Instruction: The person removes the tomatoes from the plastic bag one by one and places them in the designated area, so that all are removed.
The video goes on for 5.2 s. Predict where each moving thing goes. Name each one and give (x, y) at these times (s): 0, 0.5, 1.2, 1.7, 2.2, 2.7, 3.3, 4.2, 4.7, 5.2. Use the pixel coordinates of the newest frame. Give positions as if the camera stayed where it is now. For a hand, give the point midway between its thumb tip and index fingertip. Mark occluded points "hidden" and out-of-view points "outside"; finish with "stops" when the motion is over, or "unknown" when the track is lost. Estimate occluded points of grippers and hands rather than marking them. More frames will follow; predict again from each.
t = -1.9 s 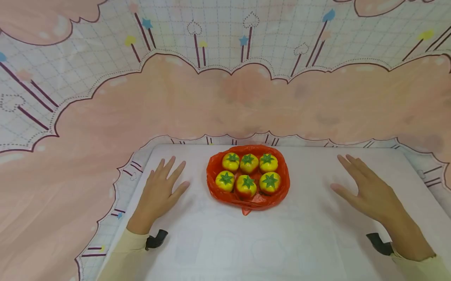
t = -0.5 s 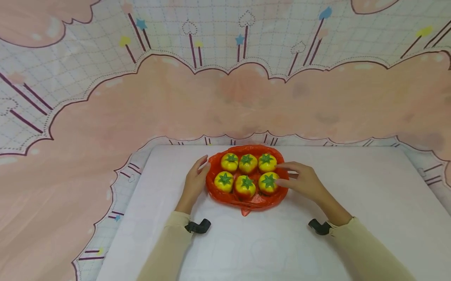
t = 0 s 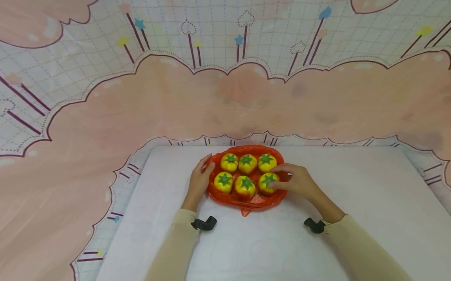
yellow-red tomato: (268, 183) (268, 184) (268, 184) (268, 184) (270, 181) (274, 178) (278, 174) (285, 168) (289, 164) (293, 160)
right hand: (264, 178) (261, 181) (262, 182) (262, 181) (264, 179) (267, 176) (271, 172) (280, 167) (284, 162) (288, 156)

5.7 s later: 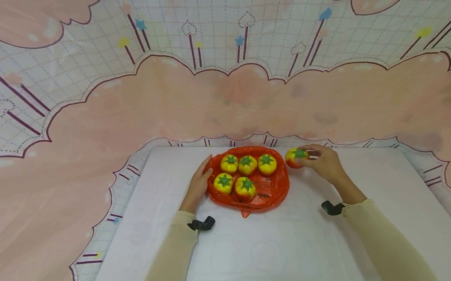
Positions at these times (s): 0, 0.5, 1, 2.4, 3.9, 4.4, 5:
right hand: (291, 155) (294, 155) (293, 157) (293, 158) (288, 150) (279, 150) (267, 152)

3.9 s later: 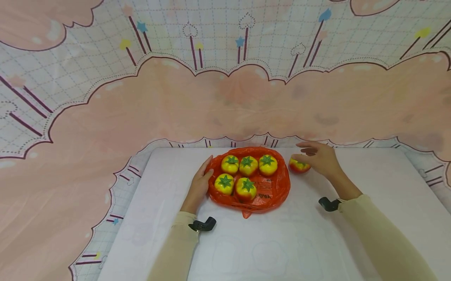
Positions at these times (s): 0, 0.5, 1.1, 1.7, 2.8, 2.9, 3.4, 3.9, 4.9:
right hand: (289, 150) (280, 151) (268, 153) (264, 155) (257, 157) stops

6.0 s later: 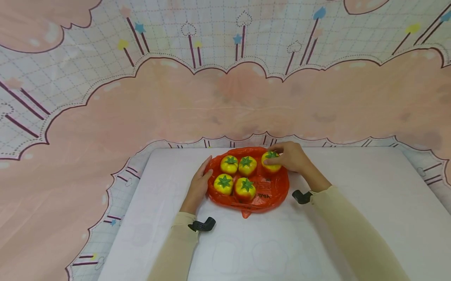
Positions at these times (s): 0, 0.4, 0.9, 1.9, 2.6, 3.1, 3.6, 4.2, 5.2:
yellow-red tomato: (271, 162) (274, 160) (278, 157) (292, 152) (302, 150) (310, 149) (317, 152) (322, 151) (322, 157)
right hand: (261, 157) (263, 156) (267, 152) (281, 147) (291, 143) (299, 142) (307, 144) (313, 144) (313, 149)

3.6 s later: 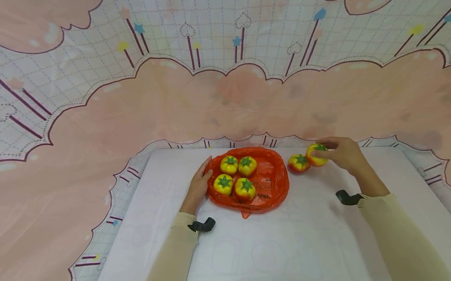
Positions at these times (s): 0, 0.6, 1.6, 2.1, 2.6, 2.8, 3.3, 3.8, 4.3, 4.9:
right hand: (307, 146) (313, 146) (314, 151) (313, 153) (313, 154) (312, 155) (313, 154) (313, 153) (312, 151) (305, 146)

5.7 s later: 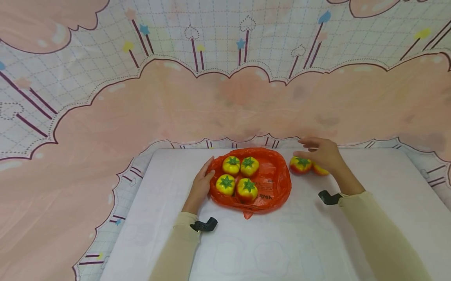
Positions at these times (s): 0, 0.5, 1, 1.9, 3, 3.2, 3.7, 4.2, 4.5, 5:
right hand: (291, 147) (279, 148) (270, 150) (257, 154) (247, 158) (246, 158) (246, 160) stops

